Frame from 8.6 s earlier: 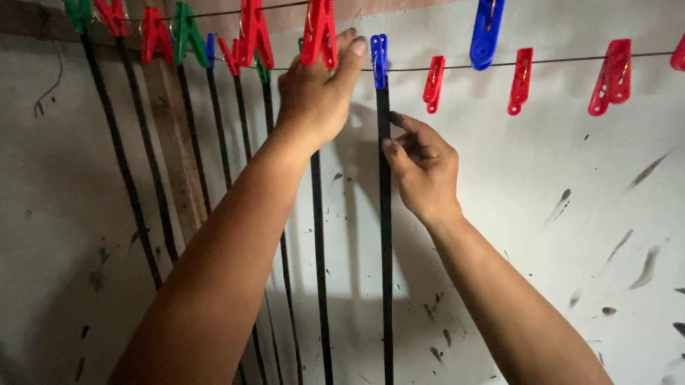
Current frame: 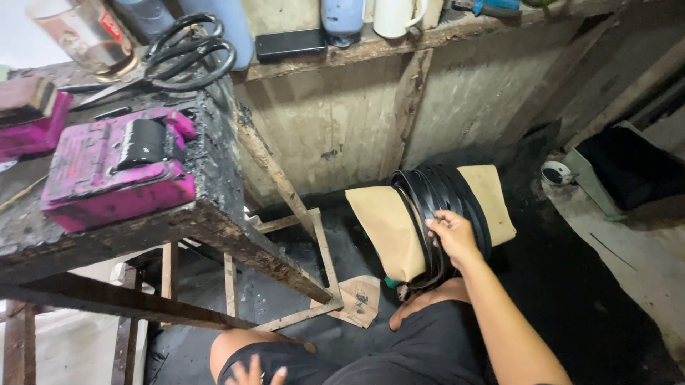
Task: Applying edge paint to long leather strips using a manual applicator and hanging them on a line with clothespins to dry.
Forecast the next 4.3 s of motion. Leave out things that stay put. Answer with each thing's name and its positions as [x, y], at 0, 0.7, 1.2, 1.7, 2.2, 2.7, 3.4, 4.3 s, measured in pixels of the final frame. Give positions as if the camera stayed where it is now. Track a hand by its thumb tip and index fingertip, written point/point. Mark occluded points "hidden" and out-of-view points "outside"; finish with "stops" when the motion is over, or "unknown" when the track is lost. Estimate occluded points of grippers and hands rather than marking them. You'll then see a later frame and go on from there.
long black leather strip: [426, 222] [395, 284] [319, 279] [304, 265] [329, 290] [334, 255] [326, 263] [348, 257]
right hand: [428, 222]/[430, 216] [419, 291]/[407, 273] [436, 231]/[429, 216] [426, 182]/[446, 171] [345, 283]/[346, 266] [354, 243]/[349, 188] [338, 262]/[333, 217] [359, 292]/[354, 296]

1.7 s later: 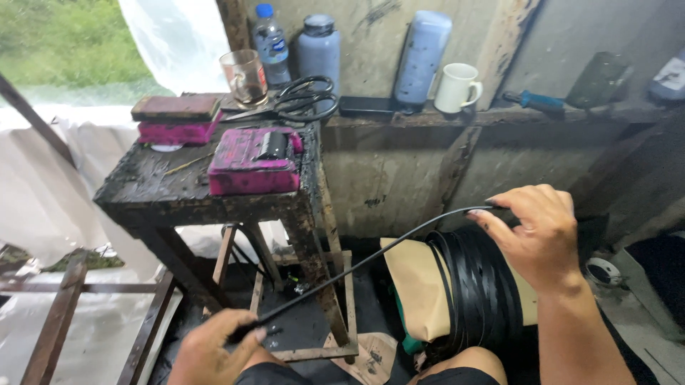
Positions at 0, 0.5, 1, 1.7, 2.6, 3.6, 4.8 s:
long black leather strip: [359, 263] [386, 271] [389, 253] [377, 265] [391, 273] [395, 296] [387, 287]
left hand: [265, 335]/[263, 321] [365, 294]/[380, 275] [368, 284]/[374, 275] [372, 296]/[371, 289] [391, 283]/[390, 289] [395, 257]/[400, 278] [354, 238]/[386, 258]
right hand: [472, 215]/[491, 207] [401, 266]/[406, 250] [407, 247]/[409, 205] [388, 266]/[388, 231] [395, 306]/[390, 311] [394, 317]/[392, 325] [391, 313]/[390, 327]

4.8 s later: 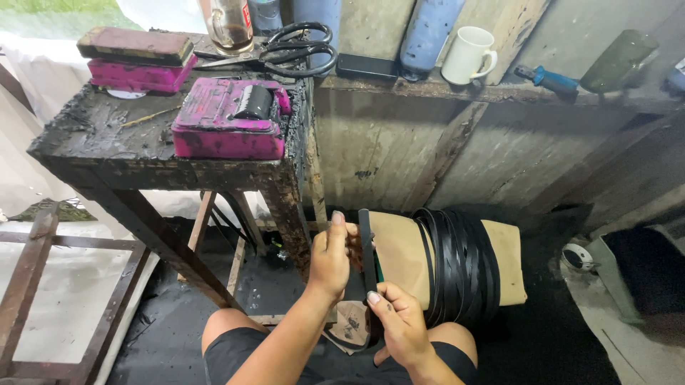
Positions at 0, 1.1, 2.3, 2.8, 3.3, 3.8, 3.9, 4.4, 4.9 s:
long black leather strip: [369, 267] [383, 255] [368, 259] [368, 257] [366, 254] [366, 250] [365, 251] [367, 246] [369, 235]
left hand: [339, 215]/[371, 238] [355, 255]/[370, 252] [356, 261]/[349, 247] [353, 262]/[346, 248] [346, 260]/[339, 246] [351, 256]/[346, 246] [351, 257]/[346, 248] [352, 252]/[346, 241] [352, 250]/[346, 237]
right hand: [372, 294]/[369, 307] [383, 274]/[371, 274] [370, 272]/[357, 263] [367, 277]/[361, 276] [363, 270]/[354, 275] [362, 270]/[354, 262] [363, 270]/[354, 262] [363, 265]/[352, 259] [368, 265]/[364, 251]

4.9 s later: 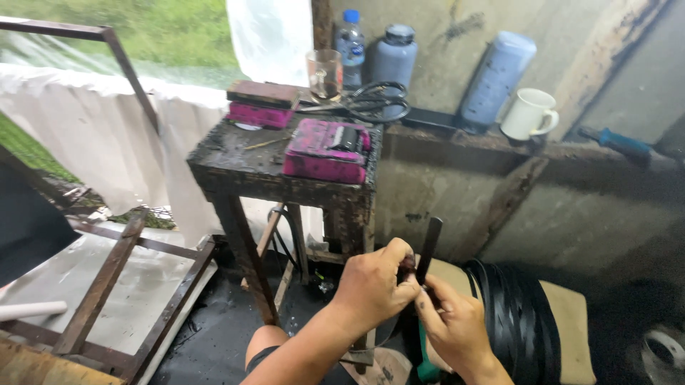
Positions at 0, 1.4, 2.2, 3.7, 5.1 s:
long black leather strip: [424, 265] [353, 198] [211, 83] [215, 77] [230, 133]
left hand: [407, 277]/[404, 263] [247, 241]/[253, 228] [126, 82]/[102, 59] [155, 85]/[136, 55] [193, 144]/[193, 127]
right hand: [421, 295]/[417, 281] [521, 163]/[527, 141] [370, 131]/[369, 110] [349, 136]/[355, 115] [338, 136]/[326, 126]

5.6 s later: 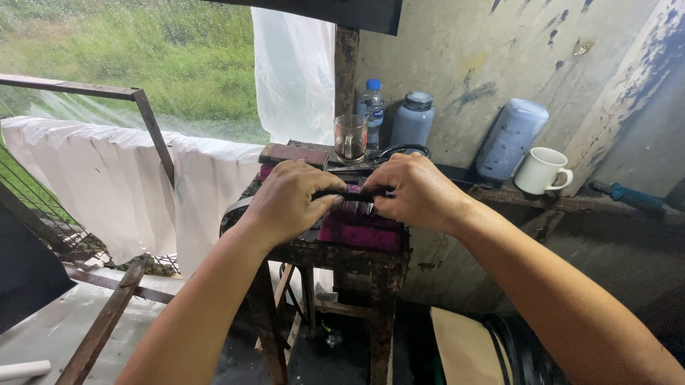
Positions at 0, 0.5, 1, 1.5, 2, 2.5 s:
long black leather strip: [238, 207] [240, 206] [246, 204] [373, 200] [385, 202] [396, 203]
left hand: [338, 199]/[344, 188] [342, 197]/[345, 195] [351, 198]/[356, 196] [356, 201]/[362, 195] [358, 204]/[360, 194] [356, 206]/[356, 196]
right hand: [376, 198]/[363, 192] [381, 203]/[370, 198] [392, 204]/[379, 197] [416, 208]/[405, 198] [468, 213]/[455, 201] [538, 223]/[529, 215]

